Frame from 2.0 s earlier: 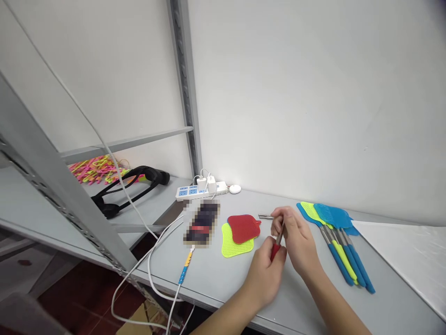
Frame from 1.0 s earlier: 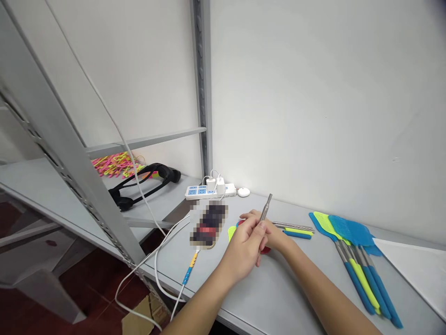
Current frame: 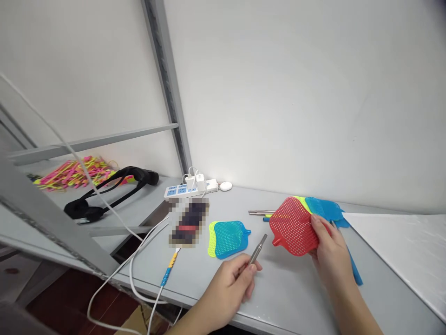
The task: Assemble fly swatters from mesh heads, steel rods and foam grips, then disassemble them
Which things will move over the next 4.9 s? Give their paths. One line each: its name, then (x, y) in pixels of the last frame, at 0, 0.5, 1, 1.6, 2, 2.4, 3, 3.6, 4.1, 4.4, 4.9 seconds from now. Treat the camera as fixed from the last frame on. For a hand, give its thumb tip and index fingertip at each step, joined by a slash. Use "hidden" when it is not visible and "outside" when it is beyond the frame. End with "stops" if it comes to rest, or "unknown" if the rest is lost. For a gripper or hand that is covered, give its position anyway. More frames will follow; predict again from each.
red mesh swatter head: (294, 226) (321, 249) (318, 256) (321, 253) (324, 255) (367, 253) (384, 248) (389, 241) (353, 198) (344, 206) (332, 216)
red foam grip: (240, 279) (248, 279) (250, 284) (251, 286) (252, 292) (272, 290) hidden hidden (310, 311) (292, 285) (271, 255)
telescopic steel rod: (258, 249) (269, 262) (275, 270) (276, 273) (280, 277) (306, 280) (321, 263) (329, 267) (329, 254) (307, 248) (296, 246)
left hand: (254, 261)/(260, 272) (261, 280)/(268, 260) (264, 288)/(273, 266) (266, 289)/(276, 269) (270, 291)/(280, 275) (300, 292)/(307, 310) (303, 272)/(308, 264) (315, 269)/(323, 290) (321, 260)/(339, 281) (300, 258)/(308, 273) (287, 252)/(291, 256)
right hand: (310, 216)/(305, 218) (342, 243)/(332, 247) (344, 254)/(335, 259) (346, 252)/(336, 256) (339, 252)/(334, 249) (336, 258)/(344, 285) (350, 249)/(358, 283) (356, 248)/(371, 290) (337, 215)/(329, 232) (319, 222)/(308, 229) (312, 228)/(298, 234)

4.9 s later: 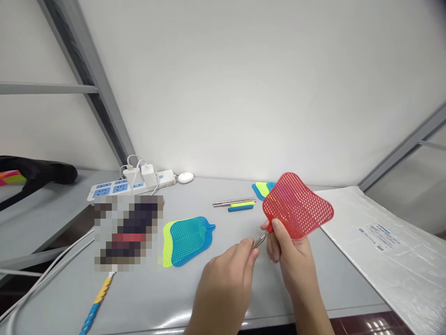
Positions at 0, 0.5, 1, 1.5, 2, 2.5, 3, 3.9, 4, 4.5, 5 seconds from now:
red mesh swatter head: (296, 207) (316, 235) (309, 257) (352, 249) (371, 243) (403, 242) (428, 250) outside outside outside outside
red foam grip: (236, 257) (220, 235) (198, 252) (149, 250) (178, 265) (71, 278) (98, 251) (102, 244) (92, 250) (49, 254) (58, 256)
telescopic steel rod: (261, 240) (263, 235) (250, 253) (252, 247) (272, 253) (247, 255) (262, 244) (309, 253) (309, 252) (258, 251) (241, 263)
left hand: (252, 249)/(256, 250) (259, 248)/(260, 277) (247, 237)/(243, 270) (198, 234)/(199, 268) (237, 238)/(240, 272) (172, 238)/(168, 278) (178, 227)/(177, 259) (187, 230)/(200, 258) (199, 230)/(212, 259) (174, 228)/(180, 263) (124, 240)/(131, 274)
right hand: (276, 220)/(263, 226) (285, 228)/(276, 230) (262, 244)/(260, 253) (313, 241)/(311, 248) (275, 247)/(260, 251) (327, 240)/(316, 243) (338, 232)/(332, 234) (308, 236)/(294, 257) (298, 234)/(285, 256) (344, 234)/(327, 255) (380, 247)/(368, 270)

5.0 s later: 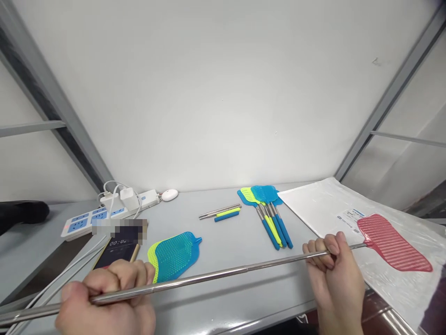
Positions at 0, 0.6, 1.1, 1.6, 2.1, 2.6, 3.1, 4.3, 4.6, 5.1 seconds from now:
red mesh swatter head: (392, 243) hidden hidden hidden hidden (324, 251) (308, 242) (285, 236) (309, 222) (249, 177)
red foam grip: (11, 307) (17, 308) (153, 263) (165, 278) (161, 283) (104, 301) (83, 316) (194, 264) (228, 248) (266, 237)
telescopic steel rod: (216, 274) (253, 269) (272, 259) (271, 262) (269, 271) (248, 269) (229, 271) (237, 253) (268, 237) (262, 212)
left hand: (95, 275)/(104, 308) (135, 270)/(160, 282) (175, 255)/(196, 256) (134, 268)/(155, 278) (118, 269)/(130, 279) (52, 301)/(54, 317) (14, 328)/outside (167, 267)/(184, 270) (217, 250)/(230, 263) (258, 269)/(260, 292)
right hand: (339, 233)/(333, 257) (324, 238)/(324, 258) (284, 237)/(278, 261) (266, 241)/(258, 268) (283, 241)/(260, 244) (307, 233)/(316, 248) (298, 232)/(288, 237) (274, 244)/(257, 232) (283, 232)/(270, 220) (265, 239)/(266, 225)

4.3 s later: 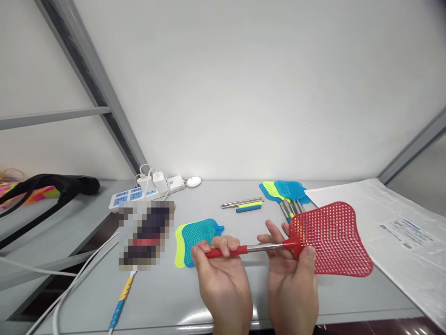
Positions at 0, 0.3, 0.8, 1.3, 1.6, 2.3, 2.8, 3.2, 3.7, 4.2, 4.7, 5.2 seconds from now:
red mesh swatter head: (330, 239) (365, 228) (279, 169) (277, 188) stops
red foam grip: (224, 251) (260, 242) (299, 236) (299, 214) (299, 218) (296, 219) (299, 221) (300, 226) (302, 233) (304, 242) stops
telescopic steel rod: (266, 248) (300, 236) (292, 209) (290, 204) (291, 206) (285, 207) (289, 207) hidden hidden hidden hidden hidden
blue foam grip: (249, 208) (249, 208) (249, 208) (249, 208) (249, 208) (249, 208) (249, 208) (249, 208) (249, 208) (249, 208) (254, 218) (266, 251)
telescopic steel rod: (242, 202) (242, 202) (242, 202) (242, 202) (242, 202) (242, 202) (242, 202) (242, 202) (242, 202) (238, 205) (238, 180) (241, 183)
left hand: (196, 248)/(212, 254) (244, 241)/(257, 255) (285, 267)/(287, 290) (257, 258)/(260, 255) (254, 260)/(258, 254) (247, 258)/(252, 254) (250, 257)/(255, 255) (251, 258)/(256, 255) (251, 260)/(254, 257) (261, 239)/(253, 222) (256, 230)/(253, 230) (260, 257)/(262, 255)
right hand: (309, 245)/(286, 228) (320, 233)/(301, 218) (295, 237)/(294, 222) (300, 213)/(299, 213) (298, 216)/(298, 213) (298, 217)/(298, 218) (301, 220)/(296, 213) (276, 204)/(271, 193) (239, 199)/(238, 204) (237, 204)/(238, 207) (241, 184)/(238, 183) (237, 189)/(241, 195)

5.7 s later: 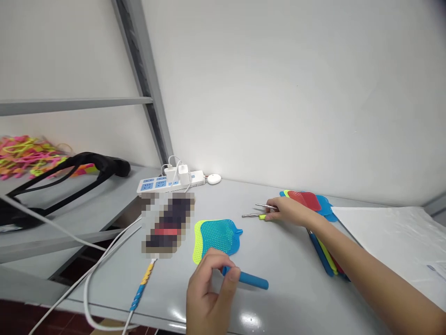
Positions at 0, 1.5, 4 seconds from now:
blue foam grip: (247, 278) (278, 290) hidden
telescopic steel rod: (270, 207) (313, 236) hidden
left hand: (236, 265)/(236, 273) (278, 282)/(285, 285) (213, 195)/(203, 192)
right hand: (265, 216)/(271, 215) (277, 229)/(274, 258) unknown

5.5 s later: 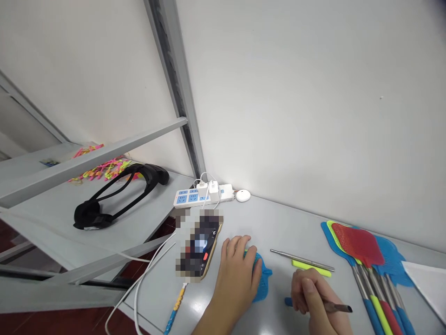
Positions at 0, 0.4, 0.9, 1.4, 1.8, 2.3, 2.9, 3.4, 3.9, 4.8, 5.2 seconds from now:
blue foam grip: (296, 302) (285, 284) (286, 282) (299, 288) (305, 301) (309, 301) (324, 320) (331, 333) outside outside outside
telescopic steel rod: (333, 307) (272, 259) (265, 256) (267, 263) (281, 267) (289, 265) (293, 275) (295, 285) (305, 301) outside (353, 321)
blue mesh swatter head: (258, 277) (258, 277) (258, 277) (258, 277) (258, 277) (251, 269) (260, 279) (259, 278) (254, 279) (273, 301) (278, 257)
left hand: (256, 258)/(258, 254) (261, 263)/(269, 257) (260, 247)/(264, 253) (259, 250)/(266, 257) (275, 275)/(263, 252) (265, 281)/(269, 271) (277, 307)/(269, 259) (267, 301)/(274, 265) (265, 299)/(271, 263) outside/(282, 300) outside/(337, 330)
right hand: (301, 275)/(295, 299) (268, 270)/(268, 279) (275, 275)/(272, 281) (282, 279)/(289, 297) (293, 294)/(290, 300) (297, 292)/(298, 306) (312, 314)/(309, 301) (315, 323)/(311, 311) unknown

